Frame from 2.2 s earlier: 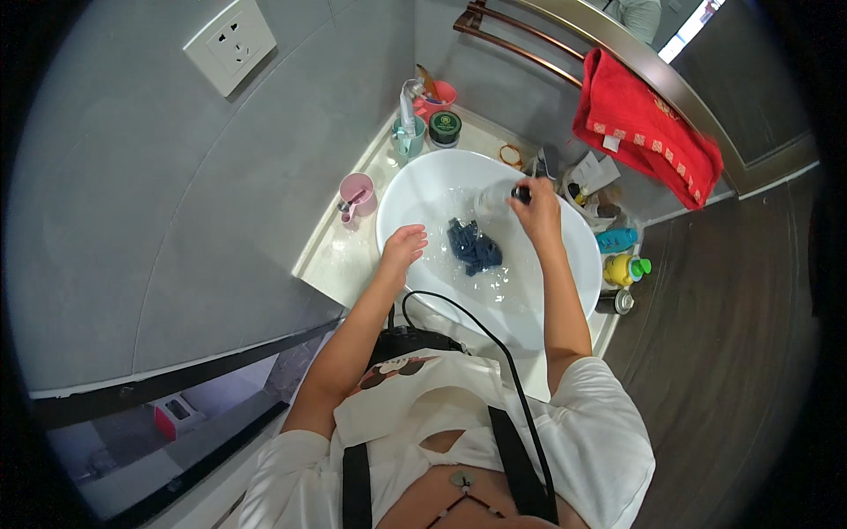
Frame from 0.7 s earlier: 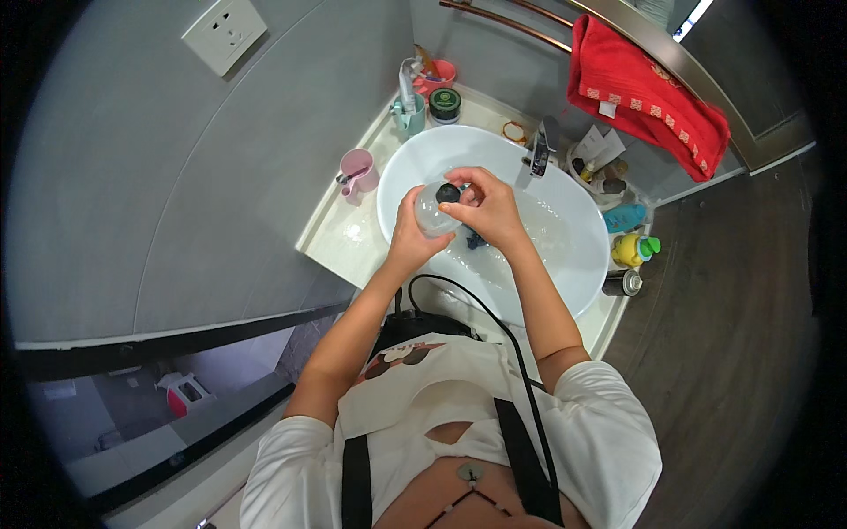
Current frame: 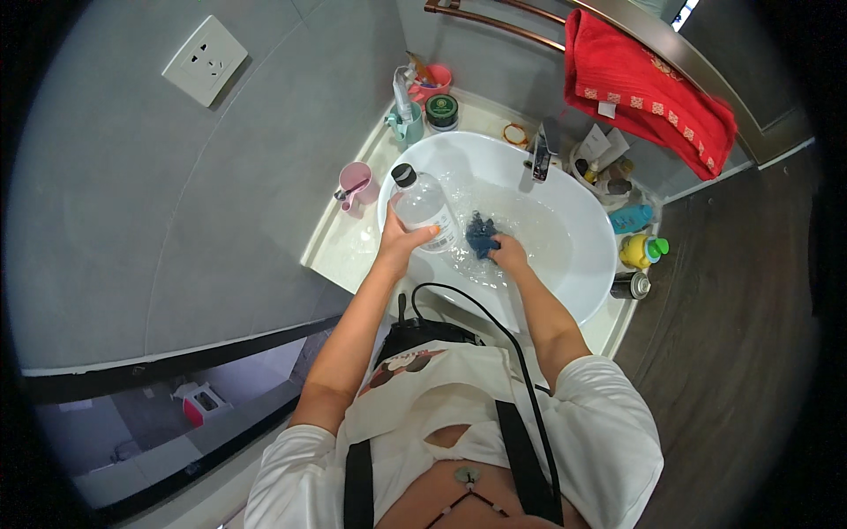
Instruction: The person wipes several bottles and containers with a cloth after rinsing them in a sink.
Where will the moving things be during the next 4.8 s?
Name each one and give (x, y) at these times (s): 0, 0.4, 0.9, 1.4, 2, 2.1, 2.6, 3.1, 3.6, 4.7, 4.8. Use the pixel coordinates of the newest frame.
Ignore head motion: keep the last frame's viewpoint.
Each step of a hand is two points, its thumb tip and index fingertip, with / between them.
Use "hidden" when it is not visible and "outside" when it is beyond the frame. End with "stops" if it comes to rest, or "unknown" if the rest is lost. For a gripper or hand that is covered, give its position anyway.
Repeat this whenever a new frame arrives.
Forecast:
clear plastic bottle with black cap: (423, 209) (442, 207) (457, 196) (459, 188) (476, 213) (471, 210) (455, 200) (459, 203) (489, 221) (462, 207) (457, 205)
blue cloth: (482, 235) (477, 187) (485, 224) (478, 234) (505, 233) (505, 229) (483, 200) (501, 213) (513, 247) (501, 224) (496, 232)
left hand: (436, 229)/(414, 191) (456, 229)/(433, 187) (473, 226)/(441, 172) (483, 215)/(440, 167) (472, 201)/(474, 173) (461, 188)/(463, 168) (459, 181)/(452, 168) (435, 179)/(429, 174) (492, 236)/(493, 170) (474, 219)/(450, 168) (470, 216)/(442, 168)
right hand: (491, 252)/(490, 236) (485, 227)/(484, 196) (497, 197)/(474, 190) (487, 201)/(466, 199) (501, 198)/(486, 202) (501, 200)/(491, 200) (478, 221)/(484, 186) (483, 232)/(498, 199) (506, 208)/(486, 209) (512, 245)/(500, 232) (511, 252)/(499, 241)

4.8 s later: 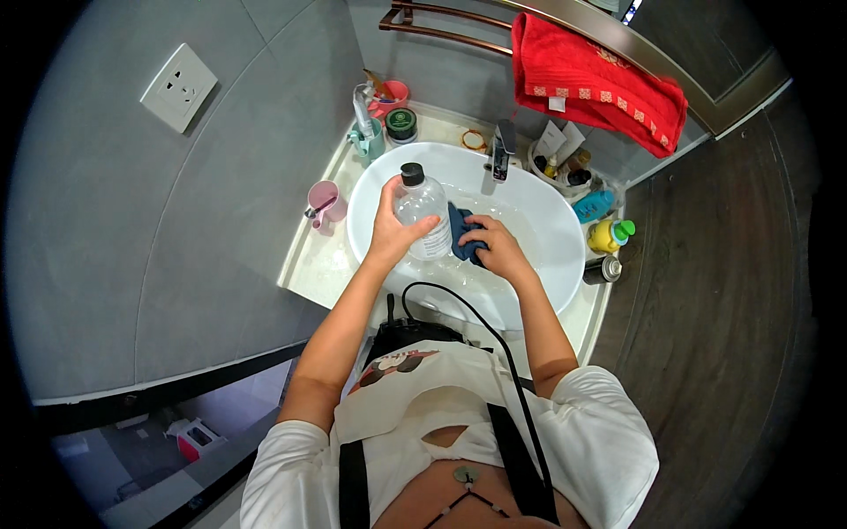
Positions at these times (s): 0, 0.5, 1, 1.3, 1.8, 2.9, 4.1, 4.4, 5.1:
clear plastic bottle with black cap: (422, 212) (434, 218) (494, 243) (554, 288) (595, 304) (588, 311) stops
blue cloth: (463, 234) (473, 261) (473, 261) (473, 261) (473, 261) (473, 261) (475, 247) (471, 249) (429, 222)
dark jar with green lid: (401, 123) (401, 123) (401, 123) (401, 123) (401, 123) (401, 123) (385, 242) (374, 244) (412, 229)
left hand: (435, 221)/(405, 178) (447, 229)/(416, 183) (505, 262)/(487, 207) (521, 278)/(519, 258) (530, 293)/(531, 285) (382, 221)/(383, 213) (360, 228)/(381, 227) (344, 236)/(368, 227) (396, 202)/(418, 199)
right hand: (479, 252)/(467, 243) (476, 257)/(479, 223) (482, 275)/(512, 223) (537, 302)/(576, 273) (576, 307)/(612, 309) (416, 170)/(438, 139) (434, 255)/(441, 217) (469, 267)/(463, 246) (431, 246)/(428, 194)

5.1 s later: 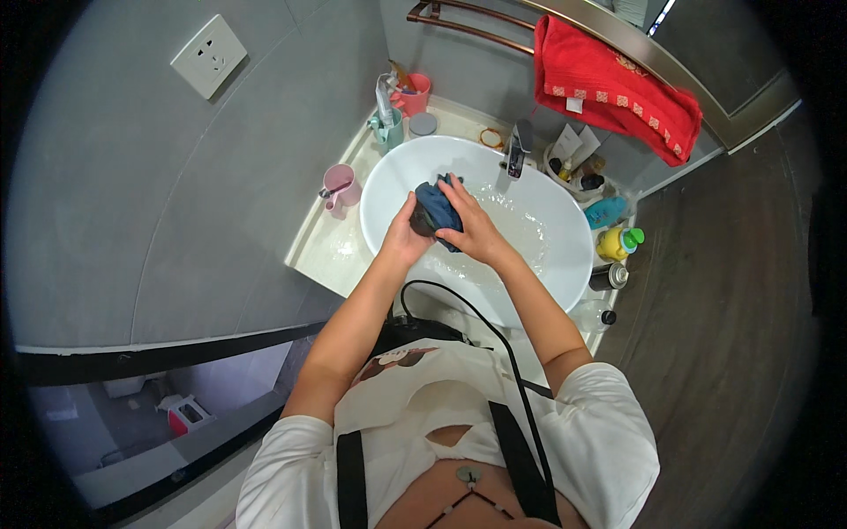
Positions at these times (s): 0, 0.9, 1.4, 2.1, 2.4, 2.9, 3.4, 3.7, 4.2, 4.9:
blue cloth: (441, 209) (476, 201) (466, 207) (482, 247) (489, 244) (460, 214) (468, 204) (478, 199) (474, 196) (474, 209)
dark jar with green lid: (423, 218) (465, 206) (441, 193) (441, 213) (442, 215) (440, 214) (453, 222) (468, 225) (458, 216) (462, 228)
left hand: (410, 189)/(432, 189) (467, 236)/(454, 184) (450, 216)/(431, 179) (446, 240)/(435, 190) (454, 239)/(437, 189) (458, 237)/(446, 196) (465, 245)/(452, 191) (467, 255)/(466, 193) (471, 245)/(465, 198) (466, 246)/(459, 194)
right hand: (441, 234)/(442, 182) (478, 178)/(470, 172) (471, 222)/(463, 212) (479, 263)/(481, 239) (489, 240)/(492, 228) (462, 225)/(466, 190) (463, 194)/(467, 183) (476, 189)/(474, 184) (477, 188)/(481, 175) (473, 197)/(479, 184)

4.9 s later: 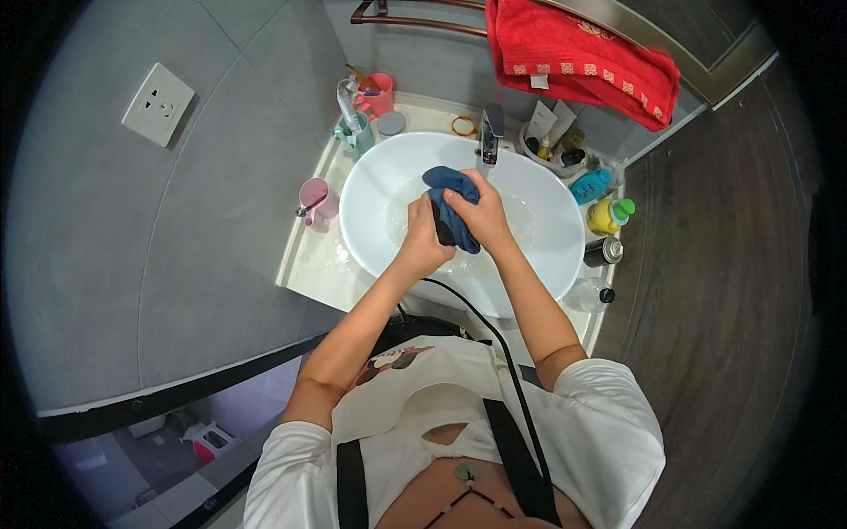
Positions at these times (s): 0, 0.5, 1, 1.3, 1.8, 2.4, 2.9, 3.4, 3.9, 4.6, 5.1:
blue cloth: (454, 204) (457, 203) (451, 195) (441, 196) (467, 193) (444, 201) (472, 196) (454, 191) (472, 206) (457, 204) (476, 219)
dark jar with green lid: (443, 226) (437, 209) (432, 201) (436, 205) (444, 212) (427, 210) (443, 214) (428, 197) (438, 209) (434, 212) (440, 206)
left hand: (449, 244)/(433, 192) (440, 238)/(421, 177) (421, 194)/(436, 184) (418, 194)/(436, 184) (435, 199)/(437, 185) (412, 186)/(428, 184) (444, 209)/(444, 191) (416, 185)/(431, 179) (432, 193)/(440, 183) (445, 222)/(443, 190) (447, 224)/(437, 191)
right hand: (446, 195)/(452, 179) (456, 198)/(458, 181) (448, 218)/(458, 185) (438, 230)/(447, 191) (464, 186)/(468, 176) (441, 216)/(450, 184) (470, 187)/(471, 181) (447, 218)/(458, 180) (465, 207)/(472, 186) (455, 225)/(456, 198) (471, 216)/(474, 200)

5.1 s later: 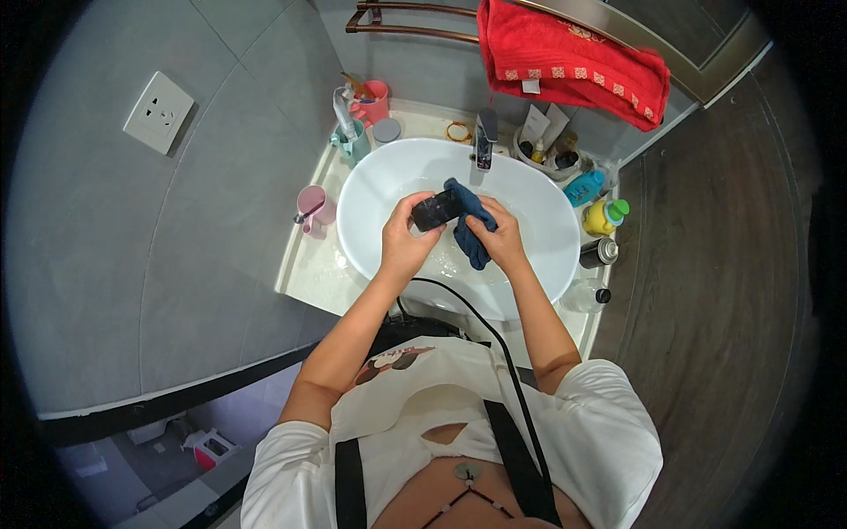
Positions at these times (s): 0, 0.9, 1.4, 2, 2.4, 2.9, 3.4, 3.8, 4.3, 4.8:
blue cloth: (471, 222) (472, 237) (469, 250) (473, 251) (478, 250) (447, 223) (463, 245) (457, 242) stops
dark jar with green lid: (435, 210) (434, 216) (406, 213) (401, 209) (399, 212) (411, 226) (392, 224) (410, 234) (486, 268) (556, 325)
left hand: (442, 228)/(432, 196) (439, 231)/(429, 204) (382, 209)/(404, 198) (365, 204)/(415, 201) (367, 203)/(412, 201) (396, 210)/(421, 211) (372, 210)/(412, 218) (390, 216)/(429, 226) (458, 249)/(470, 259) (501, 277)/(503, 273)
right hand: (466, 220)/(469, 204) (467, 241)/(468, 222) (470, 269)/(470, 239) (468, 262)/(466, 243) (473, 262)/(471, 245) (445, 233)/(440, 205) (462, 258)/(458, 236) (430, 251)/(435, 202) (479, 285)/(502, 245) (546, 340)/(573, 314)

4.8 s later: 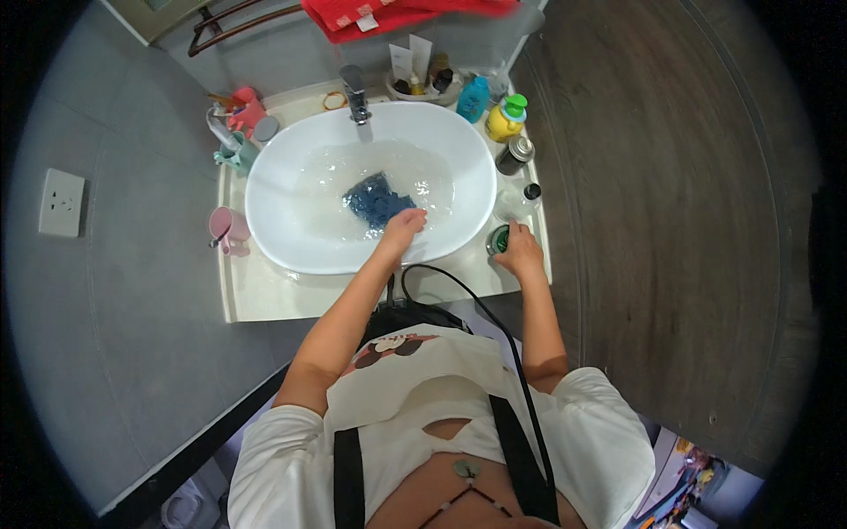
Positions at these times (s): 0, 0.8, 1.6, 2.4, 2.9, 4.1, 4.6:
blue cloth: (377, 202) (377, 202) (377, 202) (377, 202) (357, 197) (350, 192) (297, 177)
white jar with gray lid: (266, 130) (266, 130) (266, 130) (288, 161) (296, 217) (300, 182) (298, 191)
left hand: (423, 216)/(426, 212) (332, 206)/(336, 200) (303, 214)/(289, 203) (263, 193)/(277, 189) (268, 222)/(290, 208) (268, 178)/(283, 167) (279, 184)/(290, 175)
right hand: (499, 260)/(515, 224) (402, 190)/(405, 186) (295, 145)/(294, 120) (293, 168)/(298, 137) (374, 226)/(355, 203) (329, 167)/(329, 162) (319, 192)/(306, 178)

